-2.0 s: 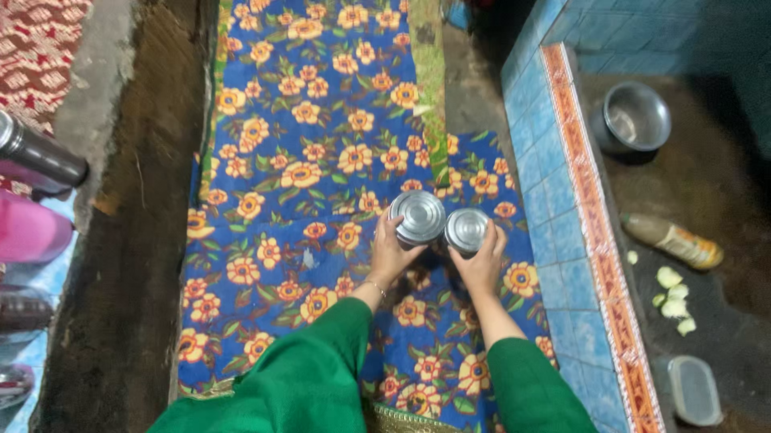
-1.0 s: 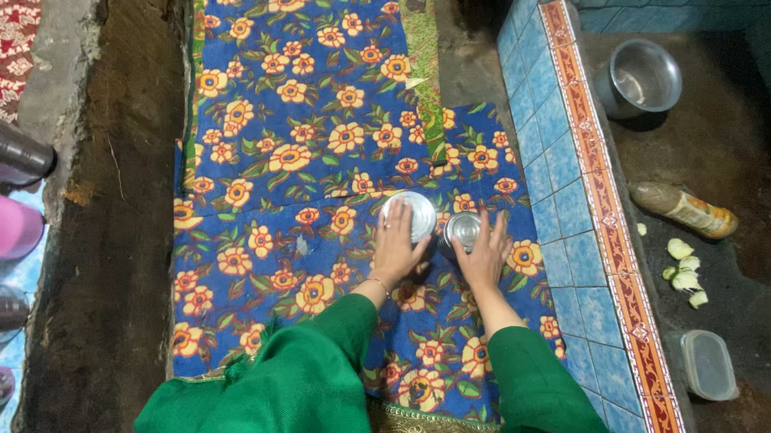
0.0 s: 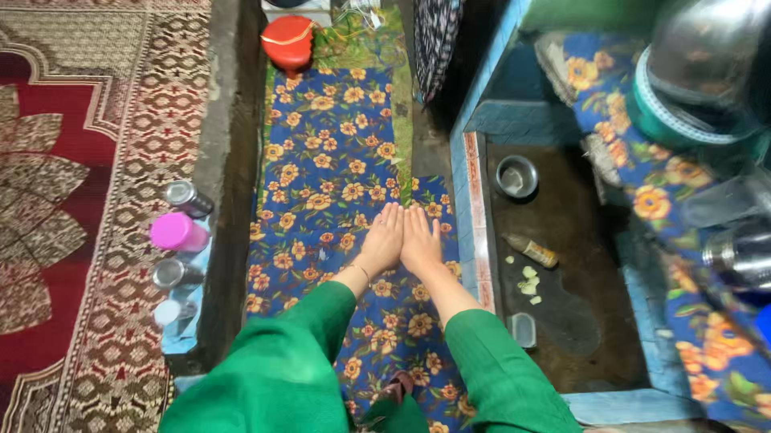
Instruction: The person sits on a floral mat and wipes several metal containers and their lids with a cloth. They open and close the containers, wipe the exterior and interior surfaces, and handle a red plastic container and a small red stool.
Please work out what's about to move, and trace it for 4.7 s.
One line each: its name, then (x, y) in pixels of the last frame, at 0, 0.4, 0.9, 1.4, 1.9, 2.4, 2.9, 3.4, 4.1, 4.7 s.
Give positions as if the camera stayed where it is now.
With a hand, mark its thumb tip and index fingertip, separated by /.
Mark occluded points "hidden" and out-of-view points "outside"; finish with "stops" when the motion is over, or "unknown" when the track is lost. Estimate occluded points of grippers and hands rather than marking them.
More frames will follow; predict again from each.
left hand: (396, 239)/(399, 211) (355, 193)/(351, 164) (252, 104)/(250, 76) (255, 10)/outside outside outside outside outside outside outside
right hand: (407, 236)/(409, 209) (359, 192)/(359, 163) (258, 100)/(258, 74) (263, 6)/outside outside outside outside outside outside outside

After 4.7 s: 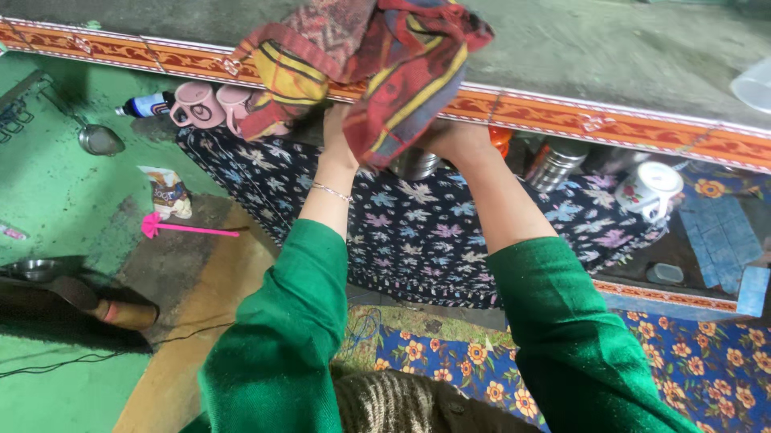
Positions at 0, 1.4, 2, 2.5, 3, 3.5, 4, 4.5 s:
slim steel canister: hidden outside outside outside (682, 403) hidden hidden hidden
tall steel canister: (417, 161) outside outside outside (676, 432) (640, 428) (631, 425) (622, 422)
left hand: (377, 114)/(379, 96) outside outside (769, 432)/outside (671, 419)/(701, 415) (641, 403)/(660, 399) (681, 420)/(704, 413) (706, 416)/(732, 410)
right hand: (397, 130)/(403, 87) outside outside outside (685, 432)/outside (645, 422)/(688, 431) (681, 423)/(709, 422) (708, 422)/(735, 417)

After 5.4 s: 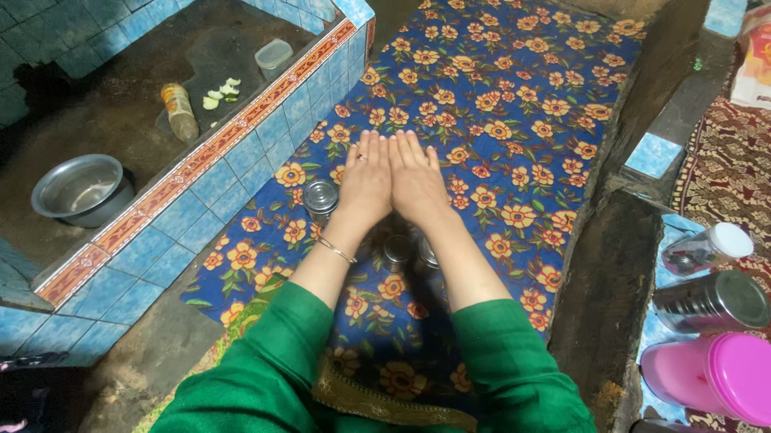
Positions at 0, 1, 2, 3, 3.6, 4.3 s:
left hand: (386, 178)/(383, 135) (464, 212)/(478, 172) (499, 194)/(520, 148) (401, 285)/(395, 100) unknown
right hand: (398, 171)/(394, 137) (473, 212)/(491, 174) (513, 195)/(534, 150) (452, 272)/(450, 94) unknown

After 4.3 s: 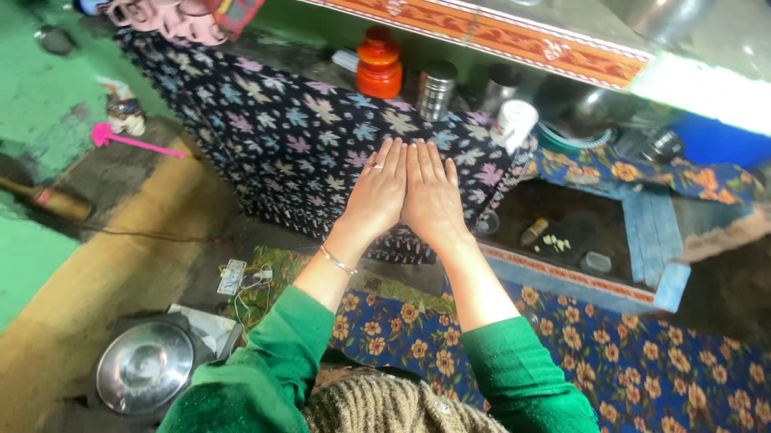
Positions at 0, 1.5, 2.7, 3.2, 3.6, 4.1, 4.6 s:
red and yellow patterned cloth: (235, 12) (235, 12) outside outside outside outside outside
left hand: (398, 182)/(403, 146) outside outside outside outside outside outside
right hand: (411, 184)/(412, 144) outside outside outside outside outside outside

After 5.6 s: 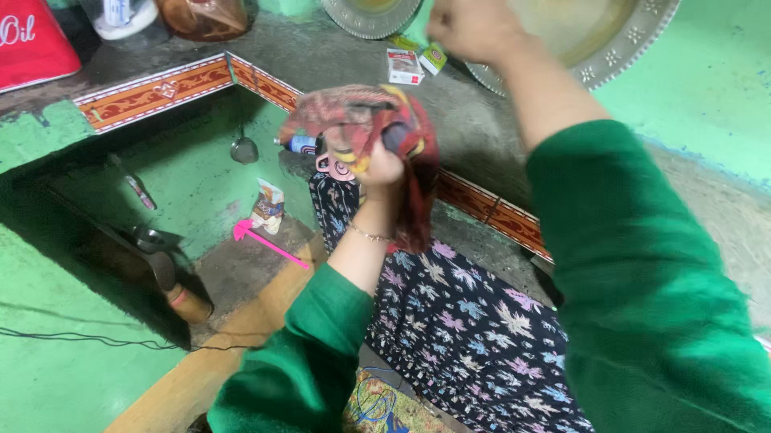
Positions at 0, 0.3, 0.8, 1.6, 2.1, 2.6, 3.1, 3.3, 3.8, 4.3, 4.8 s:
red and yellow patterned cloth: (379, 138) (343, 151) (337, 189) (295, 309) (264, 287) (352, 309) (504, 368) outside outside outside outside
small white and green packets: (413, 63) (399, 65) (395, 80) (323, 267) (261, 227) (270, 243) stops
left hand: (400, 130)/(392, 108) (341, 143)/(331, 131) (340, 177)/(305, 169) (266, 296)/(275, 285) (254, 282)/(240, 273) (342, 299)/(340, 284) (500, 364)/(505, 341) (538, 409)/(553, 387) outside outside outside
right hand: (432, 34)/(438, 27) (390, 68)/(415, 43) (366, 74)/(368, 66) (323, 260)/(312, 259) (295, 229)/(282, 232) (381, 262)/(358, 260) (530, 383)/(518, 341) (583, 427)/(579, 388) outside outside outside

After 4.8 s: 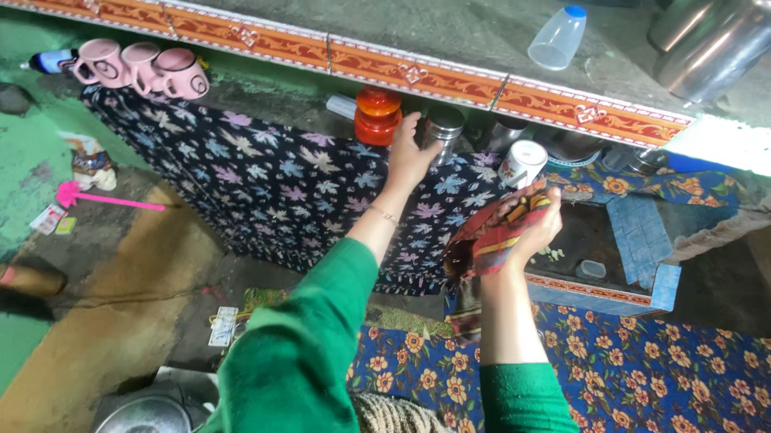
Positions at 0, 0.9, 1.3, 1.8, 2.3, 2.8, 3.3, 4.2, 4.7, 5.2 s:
red and yellow patterned cloth: (494, 247) (468, 234) (427, 228) (349, 245) (335, 241) (373, 176) (487, 201) (673, 304) outside outside
ribbed steel canister: (441, 135) (427, 139) (387, 195) (305, 213) (294, 198) (347, 201) (505, 241) (676, 333) outside outside
orange-red plastic jar: (377, 117) (377, 117) (377, 117) (357, 120) (369, 121) (424, 152) (569, 231) (709, 392) outside outside
left hand: (441, 145)/(417, 115) (448, 156)/(427, 122) (402, 214)/(421, 168) (334, 226)/(340, 190) (325, 213)/(332, 182) (377, 212)/(364, 177) (524, 256)/(480, 206) (649, 366)/(659, 305) outside outside
right hand: (559, 189)/(536, 192) (513, 176)/(500, 184) (449, 167)/(445, 156) (349, 137)/(378, 95) (362, 116)/(382, 102) (411, 165)/(453, 127) (536, 243)/(606, 218) (666, 377)/(757, 415) outside outside

